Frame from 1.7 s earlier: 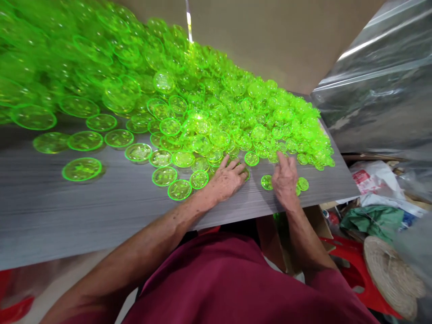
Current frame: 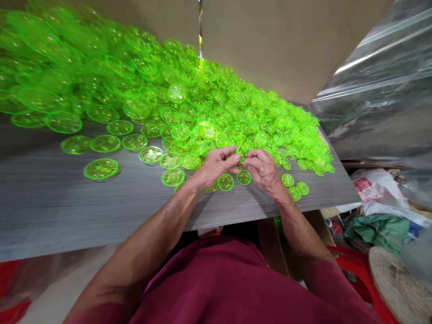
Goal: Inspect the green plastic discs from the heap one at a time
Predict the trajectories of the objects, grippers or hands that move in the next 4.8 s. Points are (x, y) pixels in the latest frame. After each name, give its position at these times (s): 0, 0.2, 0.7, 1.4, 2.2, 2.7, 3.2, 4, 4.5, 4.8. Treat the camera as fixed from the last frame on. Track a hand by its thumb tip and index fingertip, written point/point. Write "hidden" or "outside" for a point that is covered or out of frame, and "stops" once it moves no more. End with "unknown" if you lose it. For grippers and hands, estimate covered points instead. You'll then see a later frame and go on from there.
green plastic disc: (241, 156) (235, 151) (213, 134) (199, 128) (216, 138) (184, 119) (180, 118) (137, 159) (173, 175) (166, 179)
left hand: (242, 157)/(242, 150) (235, 150)/(233, 143) (206, 127)/(210, 123) (186, 115)/(196, 117) (212, 131)/(214, 122) (172, 112)/(176, 104) (168, 107)/(173, 102) (132, 157)/(121, 146) (173, 175)/(166, 165) (161, 179)/(158, 168)
right hand: (245, 163)/(239, 165) (241, 159)/(233, 157) (233, 173)/(232, 168) (225, 165)/(226, 155) (238, 160)/(236, 154) (212, 189)/(200, 183) (217, 186)/(209, 189) (219, 191)/(212, 188) (237, 186)/(234, 186) (219, 191)/(218, 185)

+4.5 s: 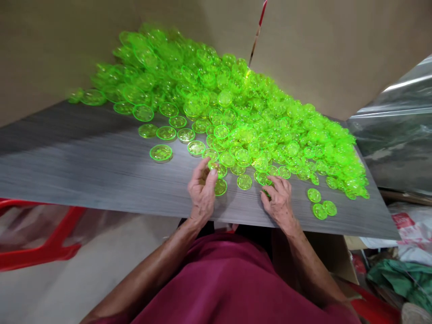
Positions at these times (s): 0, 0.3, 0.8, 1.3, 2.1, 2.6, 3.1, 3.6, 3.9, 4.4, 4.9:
green plastic disc: (215, 168) (210, 170) (206, 171) (221, 178) (244, 188) (247, 191) (249, 194) (250, 194) (249, 194) (248, 197) (247, 198)
green plastic disc: hidden (231, 178) (229, 179) (246, 174) (258, 185) (250, 192) (253, 194) (254, 195) (253, 195) (250, 198) (249, 199)
left hand: (215, 168)/(210, 158) (206, 170)/(204, 160) (204, 171)/(199, 162) (216, 177)/(220, 165) (245, 197)/(243, 179) (247, 200)/(246, 182) (247, 199)/(246, 186) (247, 199)/(247, 186) (246, 200)/(246, 186) (249, 207)/(247, 188) (252, 206)/(248, 194)
right hand: (263, 190)/(259, 189) (246, 191)/(245, 185) (223, 191)/(228, 185) (250, 182)/(244, 183) (254, 187)/(256, 175) (249, 200)/(248, 184) (249, 202)/(250, 184) (248, 204)/(251, 185) (247, 203)/(249, 185) (249, 208)/(246, 189) (250, 210)/(246, 193)

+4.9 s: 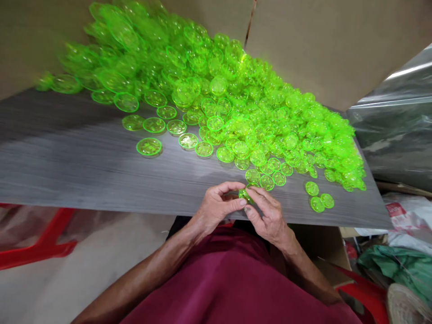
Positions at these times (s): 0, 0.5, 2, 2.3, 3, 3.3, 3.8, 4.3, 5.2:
left hand: (249, 202)/(244, 189) (246, 198)/(244, 185) (243, 200)/(245, 191) (244, 202)/(246, 193) (245, 201)/(247, 193) (245, 202)/(247, 194) (245, 203)/(246, 194) (249, 205)/(247, 191) (250, 199)/(256, 190)

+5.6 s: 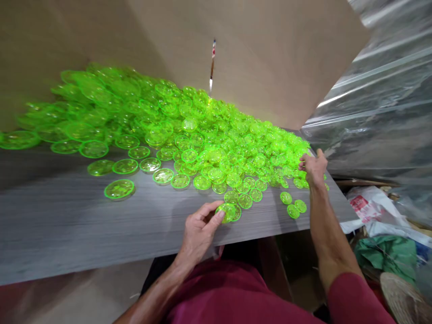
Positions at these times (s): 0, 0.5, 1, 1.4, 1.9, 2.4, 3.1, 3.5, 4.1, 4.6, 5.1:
green plastic disc: (228, 212) (223, 211) (221, 216) (226, 222) (264, 209) (262, 209) (262, 209) (264, 208) (252, 207) (249, 205) (255, 208)
green plastic disc: (229, 213) (224, 213) (222, 218) (227, 224) (264, 210) (262, 209) (262, 209) (264, 209) (253, 209) (250, 206) (255, 210)
left hand: (224, 211)/(225, 205) (220, 216)/(223, 206) (219, 219)/(223, 210) (228, 220)/(230, 215) (252, 219)/(261, 206) (241, 207)/(244, 195) (241, 207)/(243, 195) (241, 205)/(242, 196) (250, 207)/(256, 197) (250, 206)/(245, 203) (253, 204)/(248, 207)
right hand: (303, 154)/(317, 148) (224, 221)/(220, 205) (222, 219)/(220, 214) (227, 232)/(222, 216) (261, 215)/(262, 205) (269, 196)/(264, 189) (264, 195)/(262, 187) (259, 209)/(260, 196) (254, 218)/(254, 202) (249, 215)/(248, 195) (250, 212)/(250, 208)

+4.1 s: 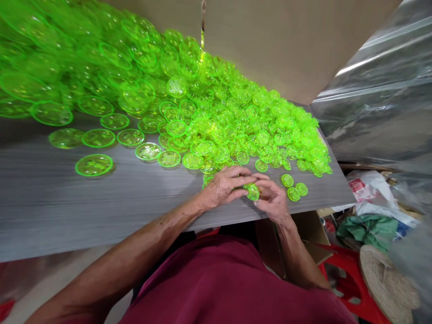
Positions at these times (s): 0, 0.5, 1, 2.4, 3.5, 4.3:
green plastic disc: (252, 191) (248, 188) (254, 192) hidden (286, 189) (286, 189)
green plastic disc: (252, 193) (250, 190) (254, 194) hidden (286, 190) (286, 190)
green plastic disc: hidden hidden hidden (214, 189) (213, 186) (241, 189)
left hand: (249, 191)/(256, 180) (250, 191)/(244, 186) (252, 188)/(247, 191) (234, 158)/(231, 162) (186, 121)/(197, 135) (199, 169)/(201, 165)
right hand: (253, 203)/(254, 186) (248, 199)/(248, 178) (249, 196)/(249, 191) (260, 185)/(259, 181) (218, 193)/(217, 193) (243, 196)/(240, 196)

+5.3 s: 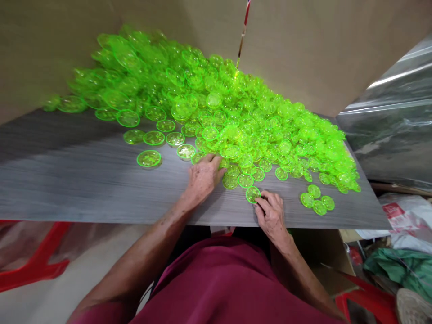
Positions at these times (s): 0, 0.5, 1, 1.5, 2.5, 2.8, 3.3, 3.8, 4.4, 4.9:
green plastic disc: (253, 194) (252, 196) (243, 193) (252, 189) (250, 198) stops
green plastic disc: (222, 164) (226, 178) (237, 193) (241, 195) (233, 192) (225, 188) (211, 182) (211, 182) (219, 166) hidden
green plastic disc: (149, 159) (149, 159) (149, 159) (149, 159) (149, 159) (149, 159) (149, 159) (149, 159) (193, 166) (226, 189)
green plastic disc: (154, 138) (154, 138) (154, 138) (154, 138) (154, 138) (154, 138) (154, 138) (154, 138) (169, 145) (212, 166)
green plastic disc: (175, 140) (175, 140) (175, 140) (175, 140) (175, 140) (175, 140) (175, 140) (175, 140) (175, 140) (225, 168)
left hand: (222, 168)/(223, 162) (224, 186)/(227, 170) (238, 203)/(238, 183) (238, 204)/(239, 184) (231, 201)/(233, 182) (224, 196)/(225, 180) (197, 168)/(201, 164) (189, 166)/(190, 171) (190, 174)/(192, 177) (221, 198)/(223, 200)
right hand: (257, 203)/(253, 199) (257, 204)/(253, 198) (241, 202)/(240, 190) (261, 192)/(254, 192) (267, 182)/(267, 176) (258, 193)/(257, 186) (226, 190)/(225, 183) (259, 201)/(256, 193) (219, 188)/(213, 179) (251, 179)/(245, 177)

